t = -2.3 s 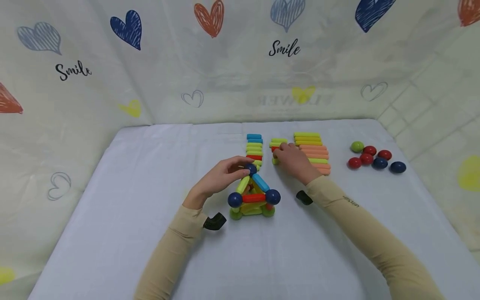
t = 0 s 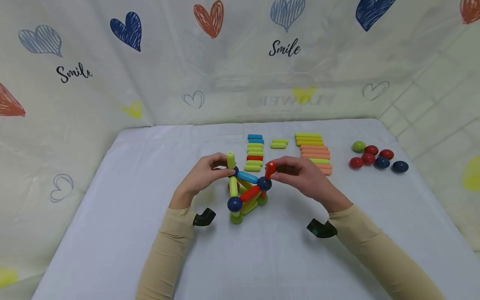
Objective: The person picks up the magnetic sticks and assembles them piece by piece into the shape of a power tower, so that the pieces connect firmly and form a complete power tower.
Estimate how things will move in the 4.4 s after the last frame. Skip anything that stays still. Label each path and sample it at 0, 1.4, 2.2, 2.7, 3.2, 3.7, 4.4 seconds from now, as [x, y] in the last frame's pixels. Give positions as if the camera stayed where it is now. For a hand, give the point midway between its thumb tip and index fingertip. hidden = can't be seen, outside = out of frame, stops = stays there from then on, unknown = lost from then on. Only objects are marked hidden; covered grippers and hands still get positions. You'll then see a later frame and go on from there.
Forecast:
short lime green stick: [231, 160] [223, 185] [223, 185] [223, 185] [223, 186] [253, 200] [253, 200]
short red stick: [270, 170] [250, 159] [251, 159] [250, 159] [250, 159] [234, 163] [222, 174]
short lime green stick: [278, 146] [275, 145] [268, 177] [265, 191] [266, 191] [258, 165] [258, 165]
left hand: [240, 168] [231, 193] [232, 193] [233, 193] [233, 192] [238, 191] [233, 181]
right hand: [277, 172] [284, 150] [274, 175] [272, 194] [272, 203] [288, 179] [359, 165]

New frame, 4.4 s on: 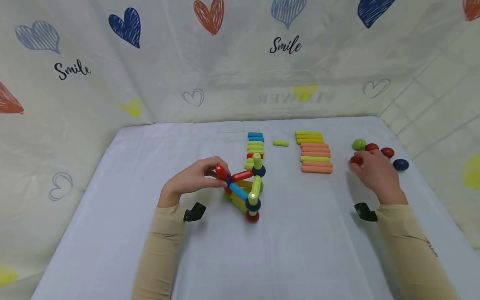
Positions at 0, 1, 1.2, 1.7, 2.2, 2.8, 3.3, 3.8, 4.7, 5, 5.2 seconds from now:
red magnetic ball: [356, 161] [356, 161] [350, 154] [264, 149] [259, 149] [259, 150] [259, 150] [259, 150] [259, 150] [259, 150] [253, 147]
red magnetic ball: [368, 157] [368, 157] [368, 157] [368, 157] [368, 157] [368, 157] [366, 157] [316, 158] [256, 193] [256, 193] [259, 189]
right hand: [359, 163] [361, 164] [353, 155] [272, 151] [265, 152] [311, 140] [374, 157] [324, 159] [268, 198] [260, 212] [261, 207]

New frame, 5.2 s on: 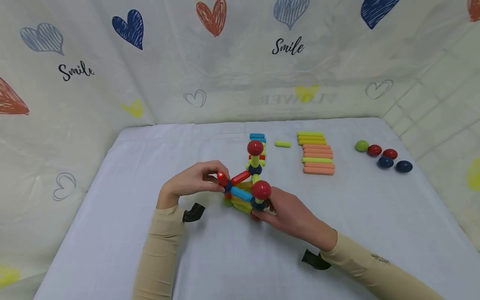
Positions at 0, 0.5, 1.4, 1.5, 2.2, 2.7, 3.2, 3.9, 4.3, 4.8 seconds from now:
magnetic stick and ball tower: [247, 189] [258, 190] [258, 189] [258, 189] [251, 187] stops
short lime green stick: [259, 200] [282, 175] [281, 174] [280, 173] [272, 164] [272, 166] [267, 160] [238, 153] stops
short red stick: [223, 178] [250, 195] [250, 196] [250, 196] [248, 198] [249, 199] [255, 194] [269, 173] stops
short lime green stick: [255, 161] [244, 161] [243, 162] [242, 162] [233, 163] [233, 163] [230, 165] [232, 190] [232, 190] [234, 193]
red magnetic ball: [255, 148] [243, 149] [241, 150] [239, 150] [230, 151] [231, 151] [227, 153] [230, 177] [230, 177] [232, 181]
red magnetic ball: [261, 190] [287, 163] [286, 163] [285, 161] [277, 154] [276, 154] [272, 146] [237, 139] stops
dark blue magnetic ball: [385, 163] [385, 163] [327, 199] [317, 206] [251, 185] [251, 187] [257, 183] [273, 160] stops
long orange stick: [319, 171] [319, 171] [319, 171] [319, 171] [319, 171] [319, 171] [319, 171] [319, 171] [316, 171] [291, 191]
left hand: [232, 185] [240, 186] [255, 167] [253, 167] [244, 167] [244, 168] [239, 170] [235, 167] [243, 157] [244, 161]
right hand: [263, 209] [331, 176] [332, 199] [322, 205] [258, 191] [262, 205] [263, 201] [328, 178] [333, 176] [299, 201]

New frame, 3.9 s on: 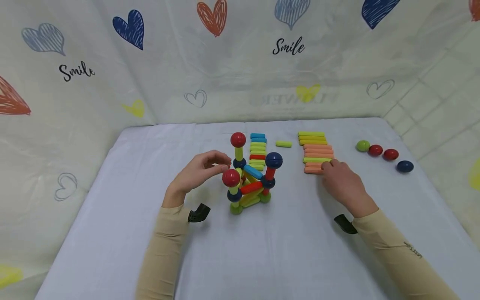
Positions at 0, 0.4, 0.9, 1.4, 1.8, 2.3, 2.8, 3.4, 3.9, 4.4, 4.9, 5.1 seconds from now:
short lime green stick: [239, 153] [239, 153] [237, 155] [236, 156] [235, 156] [222, 160] [223, 160] [223, 160] [223, 160] [223, 160] [223, 161] [221, 165]
short red stick: [270, 173] [270, 173] [270, 173] [270, 173] [269, 171] [259, 160] [261, 160] [261, 160] [261, 162] stops
short lime green stick: [233, 190] [233, 190] [235, 194] [235, 194] [236, 194] [236, 196] [237, 196] [237, 196] [237, 196] [237, 196] [238, 197] [242, 199]
red magnetic ball: [231, 178] [231, 178] [233, 181] [233, 182] [234, 182] [234, 184] [235, 184] [235, 184] [235, 184] [235, 184] [237, 185] [242, 187]
red magnetic ball: [238, 140] [238, 140] [236, 142] [235, 142] [232, 143] [219, 146] [219, 147] [219, 147] [219, 147] [219, 147] [219, 148] [218, 152]
dark blue magnetic ball: [274, 160] [274, 160] [274, 160] [274, 160] [272, 158] [262, 150] stops
long orange stick: [317, 171] [317, 171] [292, 191] [255, 190] [255, 189] [256, 180] [252, 175] stops
left hand: [236, 167] [244, 158] [245, 161] [246, 162] [244, 164] [232, 167] [232, 167] [231, 167] [231, 167] [232, 167] [232, 169] [232, 173]
right hand: [329, 179] [333, 176] [300, 201] [259, 197] [258, 194] [259, 186] [253, 182] [263, 179] [267, 159] [268, 157] [266, 192] [266, 189]

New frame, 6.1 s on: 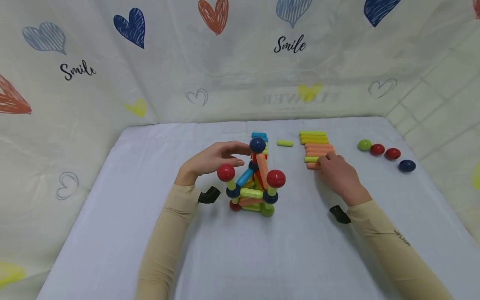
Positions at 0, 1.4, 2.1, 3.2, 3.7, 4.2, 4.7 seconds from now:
short lime green stick: [231, 184] [248, 201] [247, 202] [259, 199] [277, 186] stops
short red stick: [254, 157] [235, 164] [236, 163] [231, 169] [236, 185] stops
short lime green stick: [272, 191] [273, 170] hidden hidden [254, 156] stops
red magnetic ball: [276, 179] [276, 157] [276, 158] [270, 148] [255, 143] stops
red magnetic ball: [226, 172] [245, 191] [245, 191] [259, 188] [282, 176] stops
dark blue magnetic ball: [257, 145] [235, 151] [235, 151] [229, 156] [233, 173] stops
long orange stick: [263, 169] [254, 165] [254, 164] [248, 163] [246, 168] stops
long orange stick: [316, 166] [280, 192] [265, 182] [265, 168] stops
long lime green stick: [313, 159] [313, 159] [313, 159] [313, 159] [313, 159] [311, 160] [299, 189]
left hand: [253, 158] [243, 165] [243, 166] [242, 176] [240, 170] [258, 155] [262, 156]
right hand: [328, 172] [283, 190] [270, 182] [274, 179] [305, 163] [324, 166] [307, 193]

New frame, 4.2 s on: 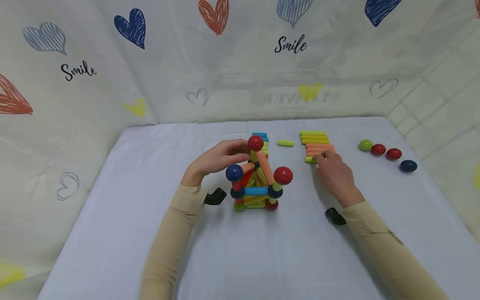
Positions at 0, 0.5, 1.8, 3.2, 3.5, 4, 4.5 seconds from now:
magnetic stick and ball tower: [257, 184] [257, 184] [257, 178] [249, 181] [244, 183] stops
short lime green stick: [277, 187] [277, 187] hidden [245, 153] [231, 157] stops
short red stick: [236, 185] [237, 186] [268, 184] [269, 180] [263, 175] stops
short lime green stick: [254, 157] [254, 155] [238, 162] [229, 184] [229, 192] stops
red magnetic ball: [256, 143] [255, 143] [237, 149] [226, 172] [224, 181] stops
red magnetic ball: [283, 176] [283, 175] [275, 136] [246, 139] [231, 143] stops
dark blue magnetic ball: [234, 173] [234, 173] [270, 172] [270, 167] [264, 162] stops
long orange stick: [247, 168] [246, 168] [252, 171] [249, 180] stops
long orange stick: [265, 167] [265, 167] [255, 155] [239, 165] [230, 169] stops
long lime green stick: [313, 160] [300, 190] [275, 157] [256, 159] [244, 159] stops
short lime green stick: [286, 143] [286, 143] [286, 143] [286, 143] [286, 143] [280, 146] [273, 152]
left hand: [259, 155] [262, 156] [245, 167] [237, 184] [227, 164] [238, 151] [237, 152]
right hand: [325, 167] [308, 193] [281, 160] [270, 195] [279, 170] [290, 150] [283, 151]

